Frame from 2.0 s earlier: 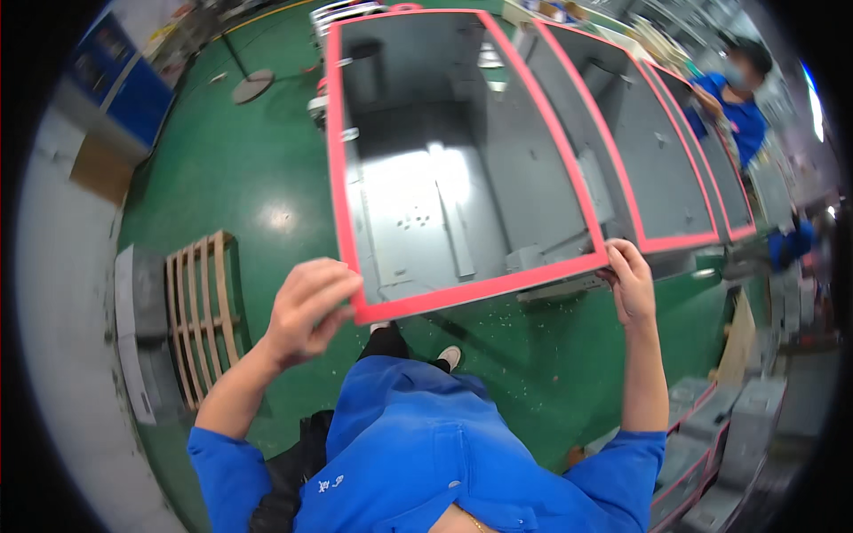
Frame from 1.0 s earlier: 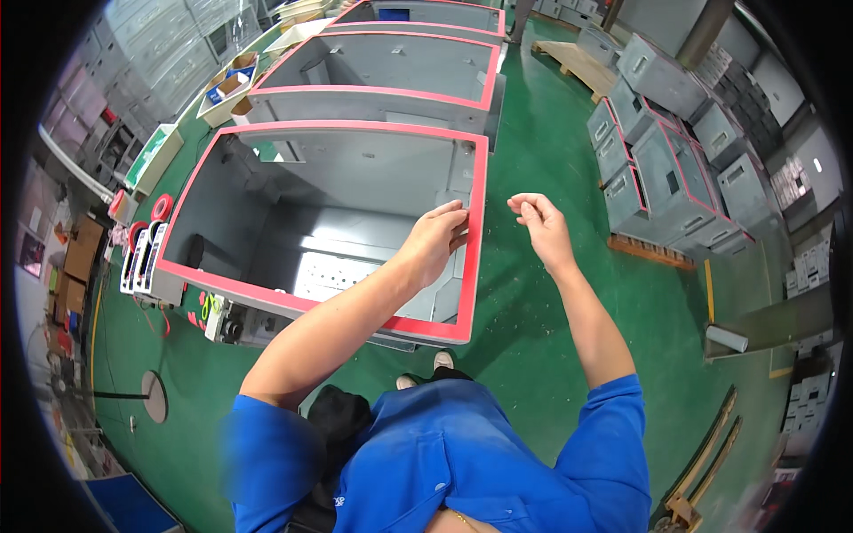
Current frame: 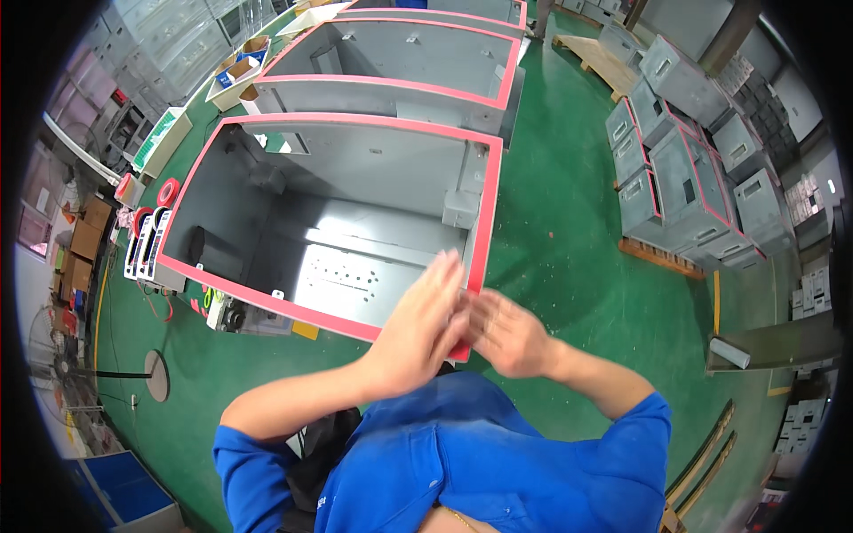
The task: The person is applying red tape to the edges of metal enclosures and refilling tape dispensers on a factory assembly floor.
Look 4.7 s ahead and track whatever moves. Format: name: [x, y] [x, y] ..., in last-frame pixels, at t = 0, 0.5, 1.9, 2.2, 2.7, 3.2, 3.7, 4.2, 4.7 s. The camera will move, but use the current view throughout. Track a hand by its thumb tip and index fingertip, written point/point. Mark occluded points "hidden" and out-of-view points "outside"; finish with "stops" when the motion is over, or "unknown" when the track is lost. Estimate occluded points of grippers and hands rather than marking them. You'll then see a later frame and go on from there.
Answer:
gray metal enclosure with red taped edges: [340, 229] [336, 224] [338, 188] [336, 181] [350, 169] [371, 161] [377, 168] stops
left hand: [468, 326]/[462, 272] [451, 395]/[471, 363] [209, 226]/[196, 211] [213, 214]/[199, 201] [223, 193]/[210, 181] [238, 208]/[231, 190] [285, 374]/[290, 358] [225, 367]/[227, 355] [140, 268]/[140, 258]
right hand: [481, 329]/[463, 303] [506, 179]/[489, 148] [512, 318]/[519, 297] [511, 301]/[518, 278] [497, 237]/[502, 223] [485, 285]/[490, 276] [352, 469]/[350, 467] [303, 414]/[306, 410] [164, 254]/[165, 223]

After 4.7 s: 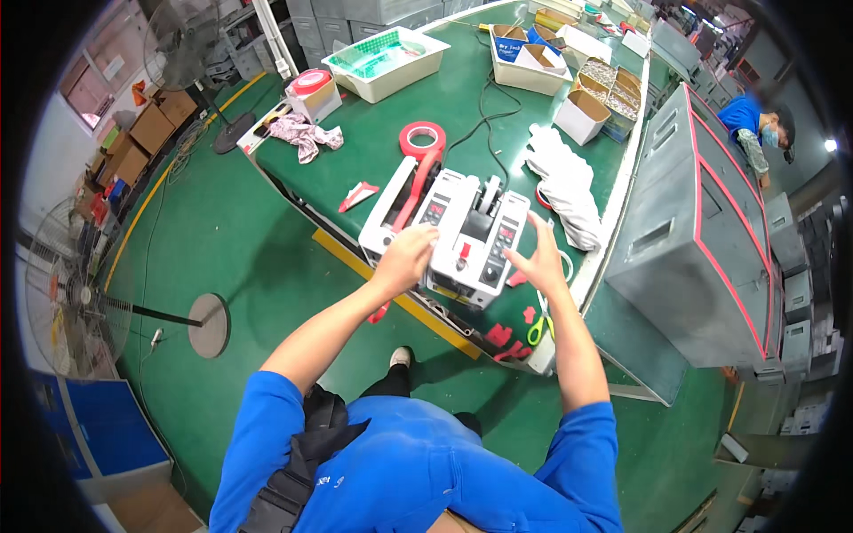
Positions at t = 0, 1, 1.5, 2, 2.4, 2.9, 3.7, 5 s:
empty white tape core: [490, 195] [455, 201] [404, 255] [456, 219] [551, 223] stops
black tape spool hub: [488, 203] [441, 184] [398, 210] [498, 222] [563, 209] [550, 216] [405, 143] [396, 158]
red tape roll: [422, 139] [422, 139] [422, 139] [422, 139] [422, 139] [421, 146] [405, 114] [380, 149]
left hand: [429, 250]/[433, 234] [414, 165]/[435, 168] [388, 213]/[398, 188] [426, 162]/[437, 157] [417, 139]/[418, 128] [420, 173]/[419, 159] [402, 119]/[409, 122] [356, 155]/[391, 149]
right hand: [508, 256]/[530, 215] [447, 209]/[446, 140] [393, 218]/[396, 184] [506, 222]/[500, 189] [544, 216]/[557, 194] [531, 216]/[547, 196] [402, 113]/[400, 121] [388, 152]/[427, 123]

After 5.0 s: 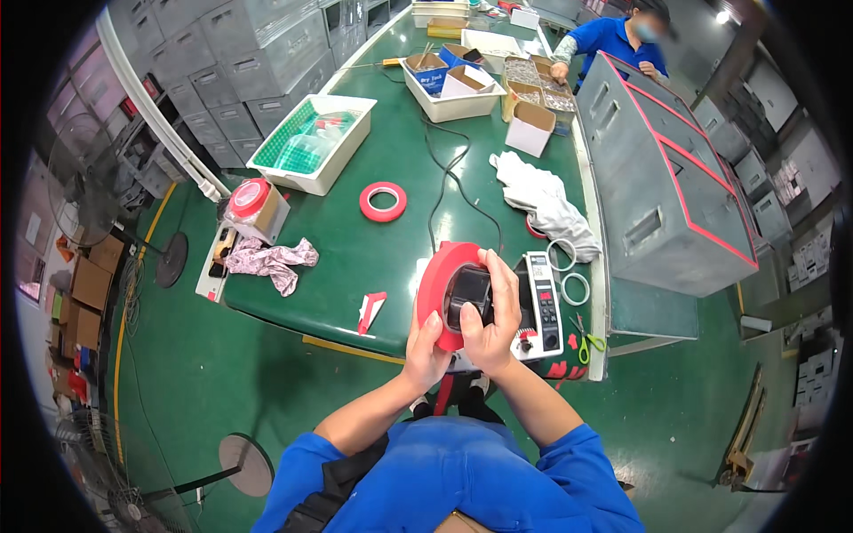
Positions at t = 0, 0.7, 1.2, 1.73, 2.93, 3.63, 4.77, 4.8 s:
black tape spool hub: [468, 297] [541, 351] [547, 341] [505, 373] [475, 367] [453, 348] [449, 333] [448, 336]
red tape roll: [448, 294] [525, 345] [533, 340] [515, 366] [477, 374] [459, 351] [451, 334] [449, 336]
left hand: [429, 314]/[445, 281] [537, 388]/[511, 323] [559, 376]/[525, 321] [494, 333]/[501, 317] [426, 342]/[458, 336] [436, 358]/[435, 340] [440, 351]/[416, 323] [440, 351]/[414, 323]
right hand: [466, 301]/[494, 254] [550, 353]/[553, 305] [561, 317]/[547, 286] [515, 336]/[496, 345] [522, 366]/[507, 356] [502, 370]/[506, 356] [503, 346]/[506, 338] [503, 347]/[505, 339]

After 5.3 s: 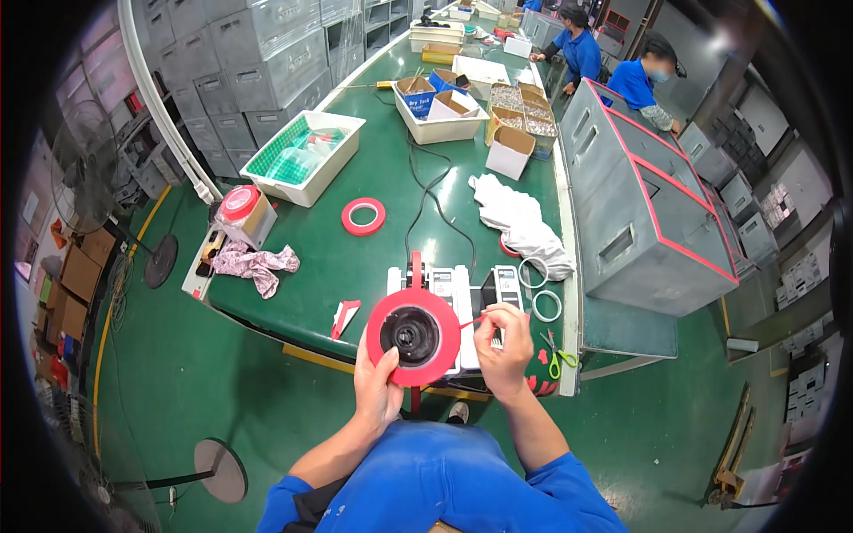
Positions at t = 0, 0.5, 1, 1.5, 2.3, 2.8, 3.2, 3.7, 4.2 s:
black tape spool hub: [409, 336] [420, 322] [477, 245] [473, 269] [475, 278] [473, 282] [471, 282] [475, 280] [485, 278]
red tape roll: [412, 337] [423, 321] [484, 245] [478, 269] [480, 278] [479, 283] [477, 280] [477, 269] [484, 268]
left hand: [398, 353]/[380, 318] [402, 333]/[391, 283] [459, 222]/[461, 215] [473, 240]/[474, 240] [483, 249]/[481, 250] [476, 251]/[475, 250] [472, 252]/[466, 248] [466, 292]/[462, 281] [480, 280]/[480, 288]
right hand: [488, 322]/[493, 317] [473, 375]/[486, 325] [490, 271]/[504, 248] [475, 288]/[492, 276] [473, 299]/[490, 297] [473, 302]/[490, 299] [476, 308]/[489, 300] [480, 263]/[483, 235] [488, 294]/[487, 287]

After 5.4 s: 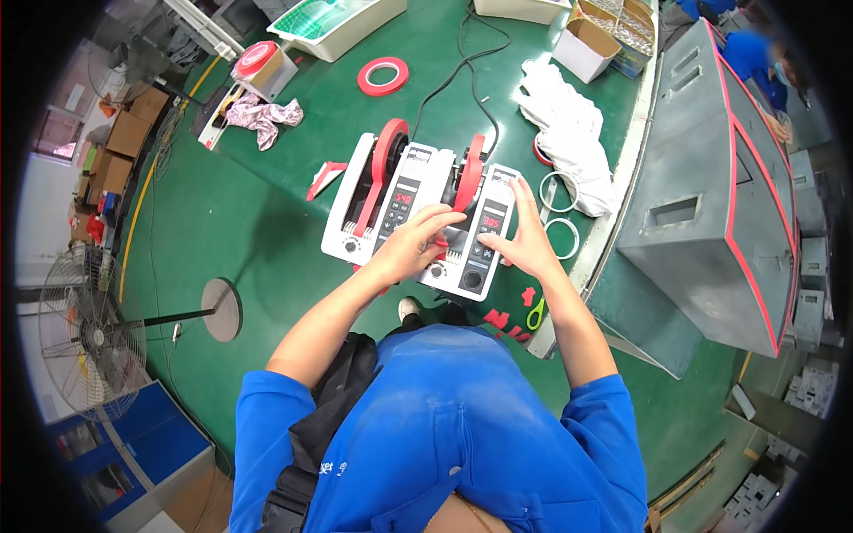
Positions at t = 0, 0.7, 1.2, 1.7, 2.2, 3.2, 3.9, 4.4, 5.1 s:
long strip of red tape: hidden [463, 232] [530, 330] [489, 333] stops
left hand: [438, 251]/[462, 216] [465, 198]/[466, 144] [466, 220]/[470, 178] [459, 253]/[467, 219] [434, 257]/[435, 239] [443, 245]/[441, 239] [445, 243]/[443, 237] [437, 245]/[439, 238] [438, 252]/[442, 244]
right hand: [485, 241]/[516, 182] [489, 228]/[505, 190] [533, 318]/[531, 321] [498, 311]/[491, 322] [474, 275]/[472, 270] [460, 236]/[466, 223] [462, 265]/[456, 238] [458, 272]/[455, 237] [485, 276]/[487, 239]

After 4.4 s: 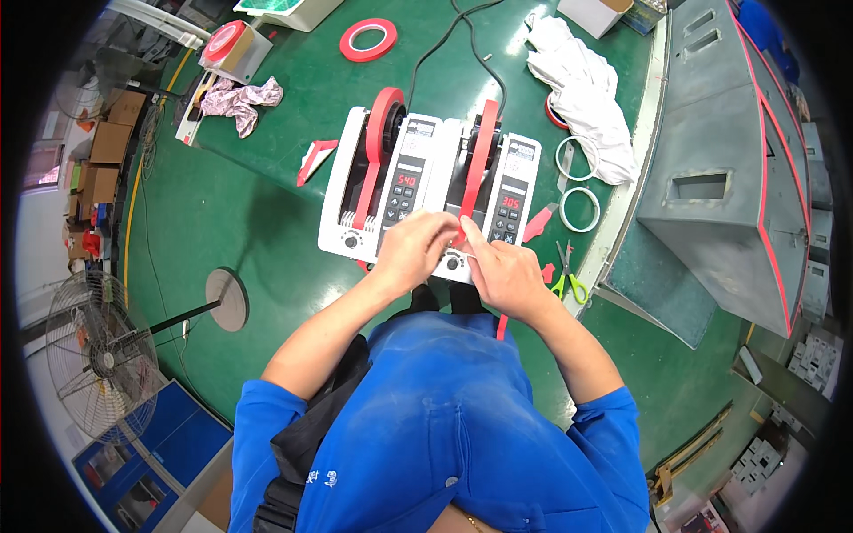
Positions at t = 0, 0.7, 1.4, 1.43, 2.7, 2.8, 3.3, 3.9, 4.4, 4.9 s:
left hand: [450, 230]/[452, 223] [452, 237]/[455, 227] [415, 303]/[416, 291] [416, 306]/[417, 295] [458, 257]/[456, 242] [466, 256]/[457, 238] [475, 254]/[471, 251] [469, 257]/[466, 257] [447, 268]/[444, 266] [446, 276]/[445, 274]
right hand: [476, 260]/[471, 221] [507, 263]/[510, 225] [505, 265]/[509, 226] [501, 267]/[508, 227] [510, 253]/[509, 218] [510, 253]/[509, 218] [502, 264]/[502, 228] [493, 274]/[501, 230] [494, 278]/[500, 232] [500, 277]/[521, 234]

